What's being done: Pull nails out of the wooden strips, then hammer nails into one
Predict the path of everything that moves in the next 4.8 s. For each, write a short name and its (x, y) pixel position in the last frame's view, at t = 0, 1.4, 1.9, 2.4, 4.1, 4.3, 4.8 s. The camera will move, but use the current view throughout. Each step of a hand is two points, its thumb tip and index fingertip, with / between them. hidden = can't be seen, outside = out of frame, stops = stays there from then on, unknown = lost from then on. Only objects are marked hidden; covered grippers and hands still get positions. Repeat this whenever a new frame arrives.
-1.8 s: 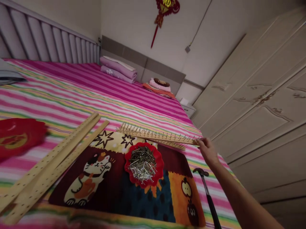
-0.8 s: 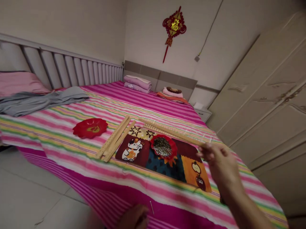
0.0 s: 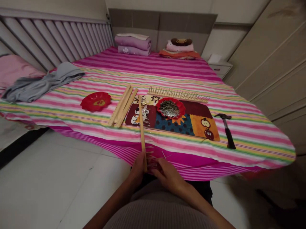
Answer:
wooden strip with nail holes: (142, 132) (143, 128) (144, 128) (144, 127) (145, 131) (143, 135) (136, 140)
left hand: (148, 149)/(151, 159) (141, 152)/(145, 166) unknown
right hand: (154, 170)/(153, 166) (162, 162)/(160, 165) (147, 162)/(149, 164) (155, 158)/(156, 155) (148, 153)/(147, 154) (145, 158)/(144, 159) (158, 159)/(157, 161)

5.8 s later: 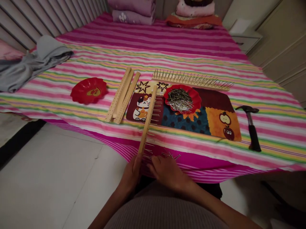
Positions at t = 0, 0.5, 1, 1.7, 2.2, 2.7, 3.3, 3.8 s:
wooden strip with nail holes: (144, 139) (132, 139) (140, 143) (132, 145) (141, 146) (130, 147) (146, 153) (142, 154)
left hand: (142, 154)/(147, 161) (132, 154)/(136, 164) (136, 161)/(140, 168) (134, 149)/(137, 158) (139, 154)/(142, 163) (133, 152)/(135, 161) (142, 158)/(144, 166) (142, 159)/(144, 170)
right hand: (149, 163)/(152, 162) (162, 163)/(160, 163) (146, 163)/(149, 162) (156, 165)/(155, 166) (149, 164)/(151, 163) (162, 164)/(159, 163) (158, 166)/(155, 166) (152, 159)/(151, 158)

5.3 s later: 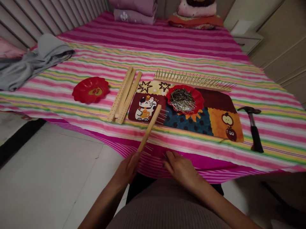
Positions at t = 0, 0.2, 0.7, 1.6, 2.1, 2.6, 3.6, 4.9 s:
wooden strip with nail holes: (138, 154) (145, 157) (147, 160) (142, 160) (145, 161) (120, 164) (141, 158) (135, 148)
left hand: (139, 152)/(140, 162) (147, 158)/(148, 166) (148, 162)/(148, 173) (142, 160)/(142, 172) (147, 162)/(146, 174) (131, 145)/(132, 154) (146, 153)/(147, 162) (138, 148)/(137, 160)
right hand: (165, 160)/(164, 157) (161, 157)/(159, 158) (161, 162)/(159, 164) (160, 163)/(162, 174) (152, 169)/(152, 172) (156, 168)/(156, 170) (161, 162)/(161, 158) (161, 163)/(161, 163)

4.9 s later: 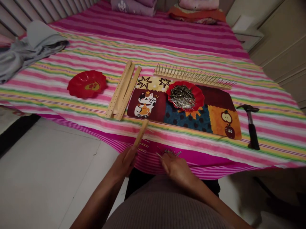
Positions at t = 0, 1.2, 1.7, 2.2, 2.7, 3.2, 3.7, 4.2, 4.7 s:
wooden strip with nail holes: (135, 146) (144, 145) (150, 149) (146, 146) (149, 148) (155, 151) (143, 146) (153, 155) (141, 148)
left hand: (138, 146)/(137, 158) (148, 146)/(148, 156) (153, 147)/(154, 156) (145, 148)/(149, 157) (148, 146)/(147, 157) (155, 154)/(156, 162) (141, 149)/(144, 157) (150, 156)/(152, 159) unknown
right hand: (161, 160)/(160, 160) (164, 159)/(165, 152) (157, 159)/(157, 161) (165, 159)/(165, 154) (160, 162)/(165, 173) (158, 155)/(160, 165) (165, 160)/(168, 162) (160, 163)/(163, 171) (164, 153)/(165, 163)

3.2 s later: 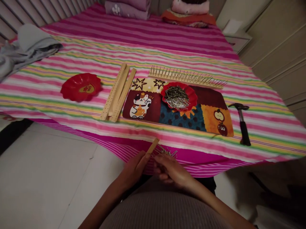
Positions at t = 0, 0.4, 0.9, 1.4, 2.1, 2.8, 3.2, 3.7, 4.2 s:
wooden strip with nail holes: (150, 151) (138, 146) (147, 156) (135, 149) (115, 137) (164, 132) (128, 101) (113, 100) (113, 100)
left hand: (150, 154)/(151, 162) (136, 150)/(139, 158) (145, 156)/(148, 159) unknown
right hand: (153, 155)/(156, 164) (161, 159)/(163, 162) (154, 163)/(158, 171) (159, 152)/(160, 163) (168, 152)/(168, 150) (158, 134)/(154, 137) (170, 145)/(167, 143) (187, 159)/(184, 158) (176, 144)/(174, 142)

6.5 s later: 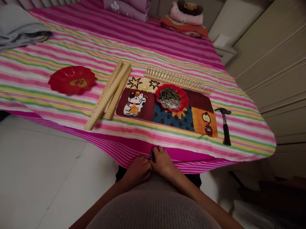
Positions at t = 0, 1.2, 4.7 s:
wooden strip studded with nails: (178, 83) (178, 83) (166, 101)
right hand: (151, 159)/(152, 151) (153, 160)/(152, 158) (188, 114)/(192, 120)

